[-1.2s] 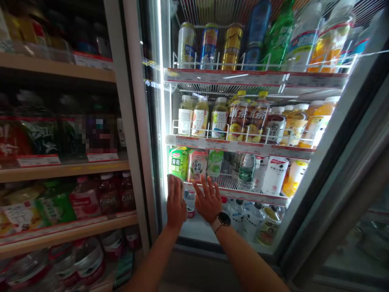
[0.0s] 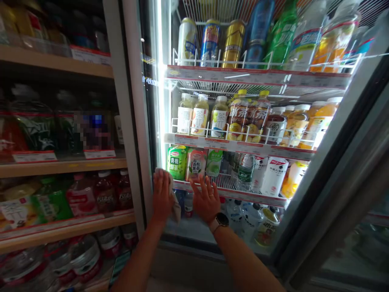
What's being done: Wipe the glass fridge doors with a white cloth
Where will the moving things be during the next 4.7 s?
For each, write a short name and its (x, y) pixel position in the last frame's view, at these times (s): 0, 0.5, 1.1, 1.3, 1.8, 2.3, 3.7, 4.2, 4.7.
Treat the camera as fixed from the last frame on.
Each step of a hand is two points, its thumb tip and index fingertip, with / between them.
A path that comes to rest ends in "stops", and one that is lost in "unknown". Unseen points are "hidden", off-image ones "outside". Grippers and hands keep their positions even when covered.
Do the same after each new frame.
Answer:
white cloth: (172, 201) (189, 205) (180, 209) (186, 211) (167, 205) (179, 211) (212, 229) (242, 280) (231, 289)
left hand: (170, 189)/(167, 176) (191, 200)/(190, 187) (181, 200)/(176, 186) (189, 205)/(193, 193) (161, 198)/(151, 184) (176, 210)/(187, 199) (219, 229)/(205, 196) (234, 270)/(235, 269) (231, 286)/(215, 255)
right hand: (196, 194)/(191, 181) (195, 194)/(191, 182) (195, 195)/(191, 183) (196, 194)/(191, 182) (196, 195)/(191, 182) (196, 195)/(191, 182) (216, 215)/(215, 201) (247, 240)/(237, 221) unknown

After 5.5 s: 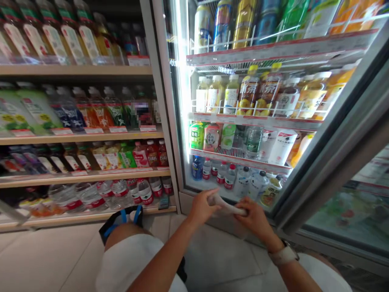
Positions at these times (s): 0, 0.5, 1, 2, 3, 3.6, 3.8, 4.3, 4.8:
white cloth: (226, 206) (287, 161) (266, 155) (268, 160) (256, 162) (242, 169) (261, 166) (257, 168) (281, 163)
left hand: (221, 207)/(221, 191) (222, 149)/(218, 133) (234, 153)/(232, 140) (235, 154)/(233, 141) (234, 162)/(233, 150) stops
right hand: (233, 214)/(233, 211) (278, 165)/(285, 170) (253, 158)/(269, 148) (262, 167)/(261, 155) (257, 166)/(254, 156) (244, 175)/(235, 168) (258, 171)/(254, 161) (252, 173)/(251, 162) (270, 165)/(288, 156)

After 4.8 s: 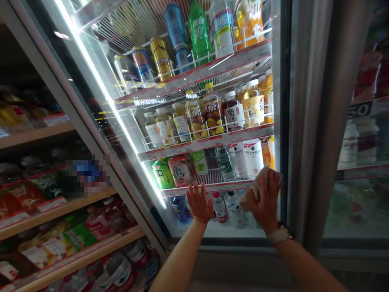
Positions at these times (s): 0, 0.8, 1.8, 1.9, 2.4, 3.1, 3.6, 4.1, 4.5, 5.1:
white cloth: (258, 187) (252, 184) (244, 190) (233, 202) (269, 178) (235, 202) (231, 200) (268, 180) (228, 204) (261, 178)
right hand: (249, 190)/(260, 177) (251, 193)/(248, 181) (243, 200)/(237, 190) (235, 210)/(223, 203) (265, 187)/(266, 174) (237, 208)/(223, 202) (235, 208)/(223, 201) (265, 189)/(264, 177) (232, 212)/(219, 205) (254, 186)/(257, 174)

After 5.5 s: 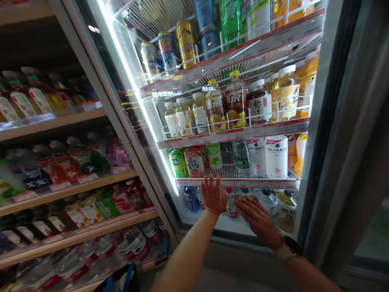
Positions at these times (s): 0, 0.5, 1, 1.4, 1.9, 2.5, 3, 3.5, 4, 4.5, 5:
white cloth: (244, 204) (286, 178) (241, 196) (288, 177) (238, 199) (255, 192) (271, 186) (237, 198) (292, 181) (243, 199) (287, 182)
right hand: (248, 212)/(234, 206) (277, 189)/(277, 175) (249, 205)/(235, 200) (273, 186)/(281, 173) (248, 208)/(233, 202) (251, 198)/(245, 187) (271, 196)/(263, 186) (242, 204)/(231, 195) (288, 185)/(287, 171) (246, 205)/(234, 197) (281, 186)/(282, 174)

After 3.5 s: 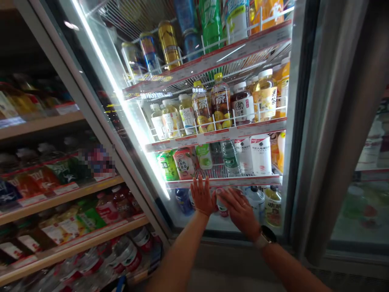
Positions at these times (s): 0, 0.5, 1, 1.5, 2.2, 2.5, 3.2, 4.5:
white cloth: (226, 198) (274, 178) (231, 198) (270, 179) (228, 203) (271, 180) (234, 199) (264, 174)
left hand: (213, 191)/(207, 179) (213, 190)/(206, 179) (213, 191)/(206, 179) (213, 191)/(206, 179) (213, 190)/(206, 179) (213, 191)/(206, 179) (224, 212)/(220, 201) (225, 191)/(220, 179)
right hand: (231, 203)/(220, 195) (271, 182)/(268, 169) (235, 205)/(223, 198) (265, 183)/(265, 172) (232, 210)/(220, 206) (266, 186)/(265, 173) (239, 207)/(225, 201) (256, 185)/(250, 173)

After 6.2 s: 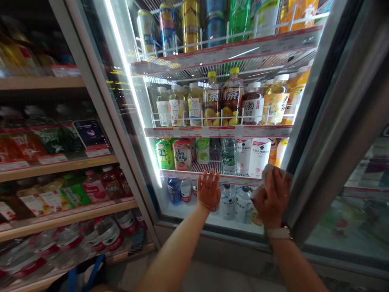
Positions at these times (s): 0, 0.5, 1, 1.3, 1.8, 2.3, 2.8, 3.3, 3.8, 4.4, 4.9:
white cloth: (271, 180) (231, 196) (275, 179) (245, 183) (255, 185) (240, 187) (257, 182) (254, 179) (239, 190) (252, 182) (239, 195)
right hand: (263, 187)/(268, 175) (233, 205)/(221, 195) (266, 188)/(277, 175) (240, 192)/(243, 180) (252, 194)/(245, 182) (237, 195)/(235, 183) (256, 192)/(252, 180) (252, 190)/(250, 177) (240, 196)/(230, 187) (245, 191)/(246, 180) (239, 200)/(230, 190)

